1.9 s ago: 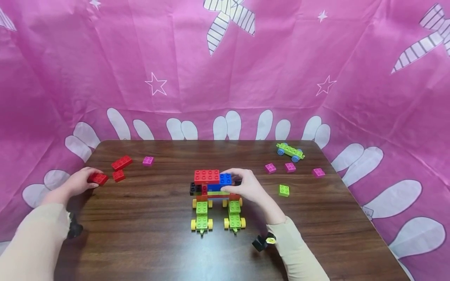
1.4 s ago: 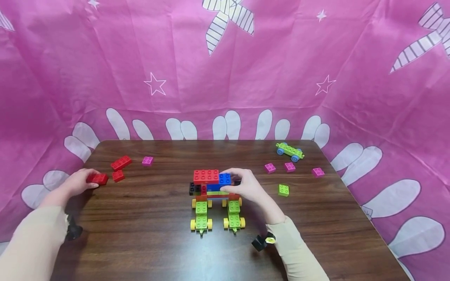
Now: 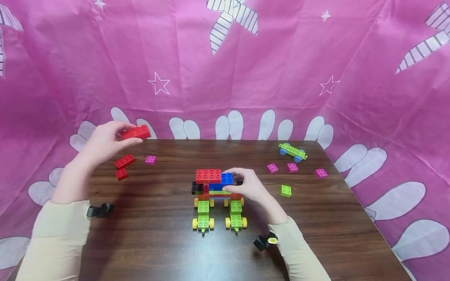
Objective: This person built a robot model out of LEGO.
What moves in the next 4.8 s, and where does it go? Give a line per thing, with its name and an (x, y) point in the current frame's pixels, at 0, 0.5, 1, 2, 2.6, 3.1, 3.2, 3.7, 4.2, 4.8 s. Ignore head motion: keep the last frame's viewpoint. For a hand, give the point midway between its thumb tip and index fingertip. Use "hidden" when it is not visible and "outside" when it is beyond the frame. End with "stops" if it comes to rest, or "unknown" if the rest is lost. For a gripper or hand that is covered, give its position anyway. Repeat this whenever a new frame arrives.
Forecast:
long red brick: (136, 133) (180, 143) (215, 162) (233, 171) (233, 172) stops
left hand: (140, 135) (186, 145) (222, 164) (238, 175) (233, 176) (233, 177) (233, 177) (227, 177) (223, 179) (223, 179)
right hand: (226, 182) (226, 182) (232, 174) (243, 173) (243, 174) (236, 176) (235, 176) (234, 176) (228, 176) (228, 177)

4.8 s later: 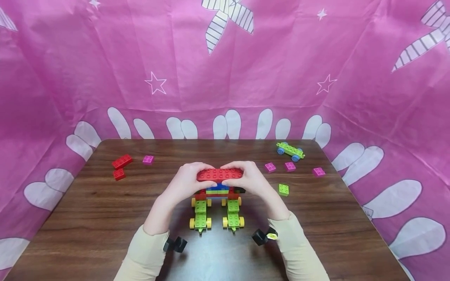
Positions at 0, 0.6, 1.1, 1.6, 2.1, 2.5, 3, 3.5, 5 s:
left hand: (220, 178) (220, 179) (219, 179) (215, 175) (178, 163) (145, 157) (125, 156) (123, 156) (124, 160)

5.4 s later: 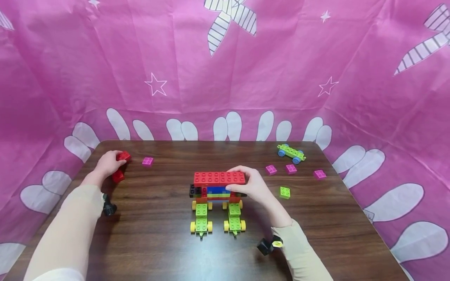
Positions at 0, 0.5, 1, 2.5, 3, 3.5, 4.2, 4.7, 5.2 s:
long red brick: (122, 158) (132, 142) (161, 141) (219, 175) stops
left hand: (124, 157) (137, 141) (167, 140) (228, 176) stops

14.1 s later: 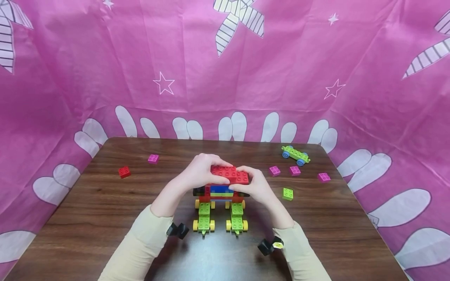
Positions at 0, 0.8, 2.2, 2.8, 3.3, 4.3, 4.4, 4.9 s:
left hand: (235, 176) (235, 176) (235, 176) (209, 163) (171, 150) (159, 156) stops
right hand: (234, 179) (234, 179) (234, 180) (235, 175) (223, 172) (217, 175) stops

